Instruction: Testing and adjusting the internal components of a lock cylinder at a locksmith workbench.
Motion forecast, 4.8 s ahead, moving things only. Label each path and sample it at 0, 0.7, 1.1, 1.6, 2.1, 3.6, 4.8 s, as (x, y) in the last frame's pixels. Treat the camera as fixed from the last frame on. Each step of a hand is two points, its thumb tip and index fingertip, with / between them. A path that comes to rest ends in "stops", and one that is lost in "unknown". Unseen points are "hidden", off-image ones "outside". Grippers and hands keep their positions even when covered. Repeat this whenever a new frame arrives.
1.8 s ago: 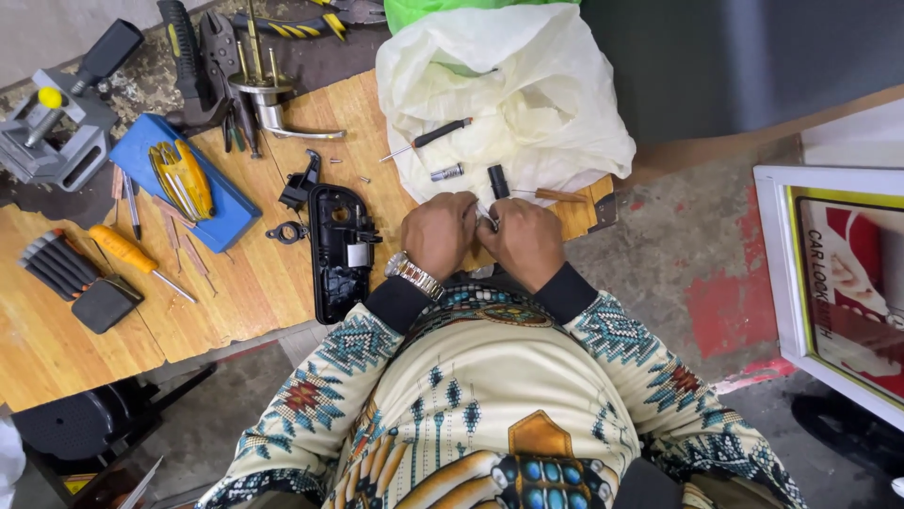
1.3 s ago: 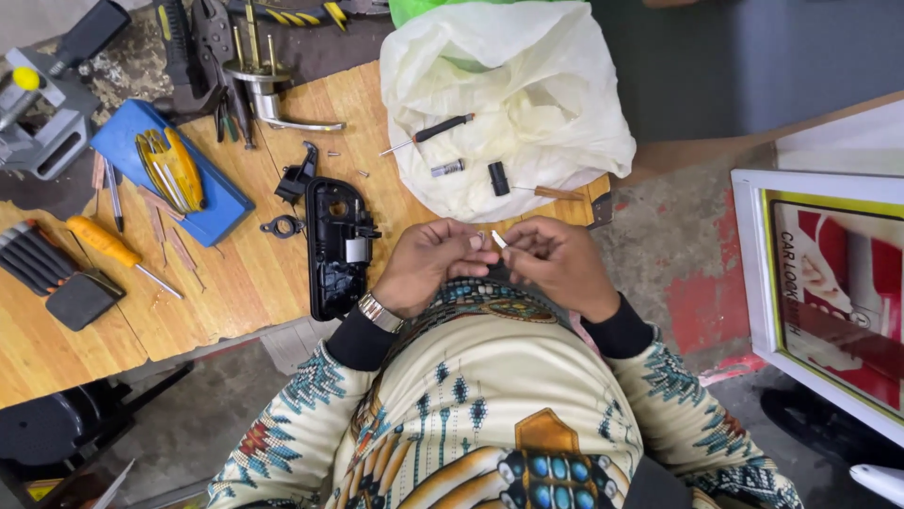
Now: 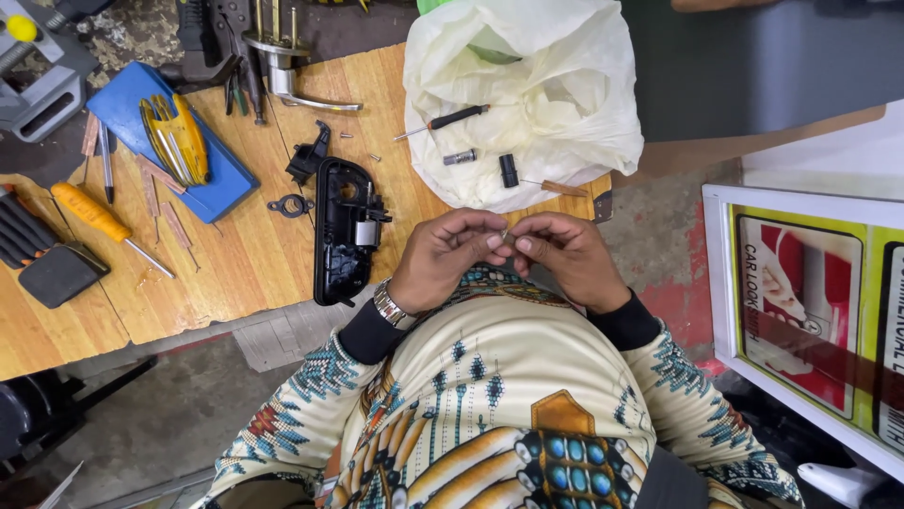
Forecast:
thin flat metal key blade: (504, 235) (516, 254) (515, 262) (498, 243) (493, 231) (476, 220) (487, 226)
left hand: (498, 241)/(505, 221) (510, 262)/(516, 239) (511, 267)/(514, 247) (487, 246)/(486, 229) (476, 239)/(484, 220) (461, 230)/(463, 215) (480, 234)/(482, 213)
right hand: (520, 242)/(512, 234) (521, 259)/(510, 255) (515, 257)/(505, 258) (515, 246)/(503, 241) (512, 236)/(500, 227) (495, 226)/(487, 214) (488, 221)/(478, 215)

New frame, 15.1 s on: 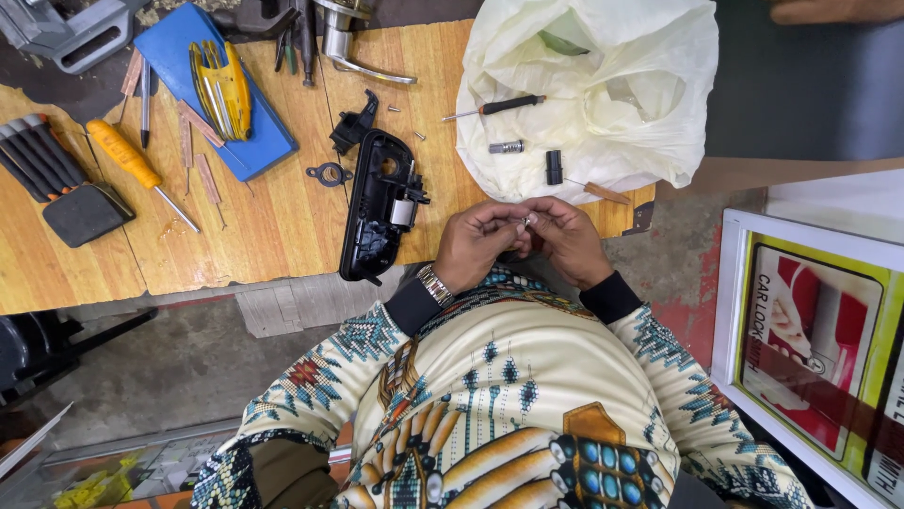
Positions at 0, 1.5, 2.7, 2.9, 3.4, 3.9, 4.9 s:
thin flat metal key blade: (528, 219) (525, 231) (518, 224) (523, 220) (545, 213) (560, 211) (559, 209)
left hand: (524, 228)/(527, 209) (521, 233)/(525, 215) (514, 227)/(520, 210) (520, 228)/(524, 208) (509, 162)/(505, 139) (516, 158)/(515, 136) (511, 159)/(509, 143)
right hand: (528, 214)/(520, 205) (523, 231)/(518, 213) (526, 223)/(522, 220) (528, 220)/(525, 219) (558, 228)/(559, 217) (581, 227)/(585, 216) (581, 216)/(585, 208)

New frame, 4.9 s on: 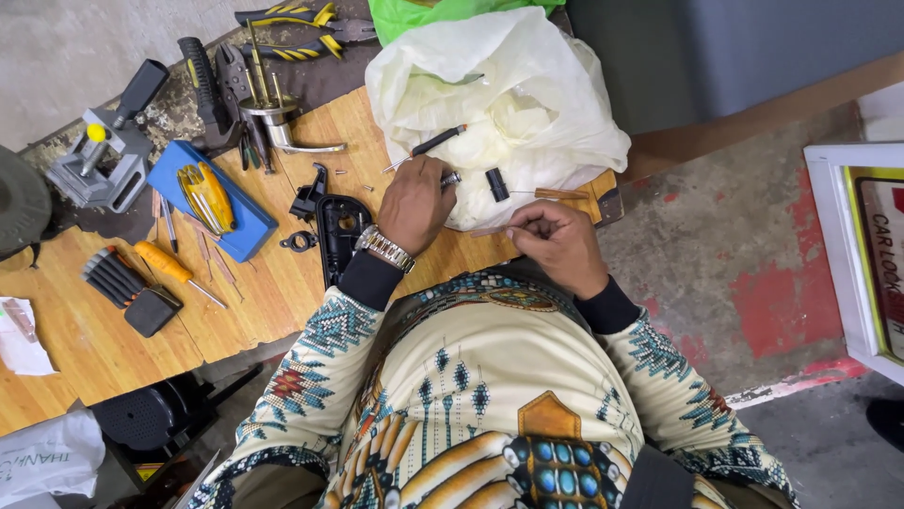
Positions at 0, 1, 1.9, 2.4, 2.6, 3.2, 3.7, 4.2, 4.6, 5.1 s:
small silver lock cylinder: (449, 180) (469, 201) (469, 206) (459, 208) (459, 208) (461, 214) (461, 218) (461, 223) (449, 222) (473, 208)
left hand: (450, 189)/(444, 175) (471, 218)/(471, 200) (466, 221)/(465, 209) (463, 225)/(464, 212) (464, 228)/(464, 212) (466, 231)/(462, 214) (458, 238)/(463, 222) (456, 243)/(462, 227) (441, 210)/(455, 223) (463, 209)/(468, 214)
right hand: (508, 232)/(510, 224) (481, 207)/(481, 199) (467, 209)/(456, 196) (456, 207)/(455, 191) (457, 210)/(451, 198) (459, 217)/(455, 214) (453, 217)/(454, 193) (456, 227)/(443, 203) (453, 222)/(441, 201) (468, 212)/(455, 195)

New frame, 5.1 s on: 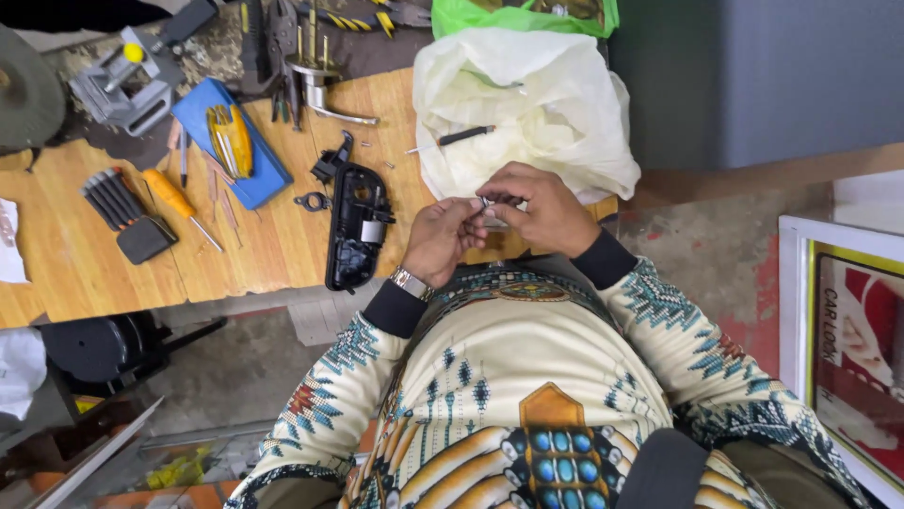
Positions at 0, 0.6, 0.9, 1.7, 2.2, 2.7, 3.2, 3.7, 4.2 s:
small silver lock cylinder: (487, 205) (492, 204) (455, 207) (453, 205) (454, 203) (454, 183) stops
wire pick with brown handle: hidden hidden hidden hidden hidden (539, 211) (542, 223) (473, 212) (465, 207)
left hand: (479, 204)/(482, 209) (485, 205)/(490, 207) (452, 195)/(465, 207) (442, 201)/(459, 204) (446, 199)/(459, 209) (446, 183)/(456, 191) (445, 184)/(455, 190) (445, 187)/(463, 184) (447, 187)/(464, 182)
right hand: (486, 207)/(478, 189) (493, 209)/(485, 191) (467, 209)/(461, 191) (455, 212)/(453, 192) (457, 211)/(455, 191) (551, 203)/(548, 192) (541, 231)/(538, 220) (468, 218)/(465, 201) (460, 211)/(460, 198)

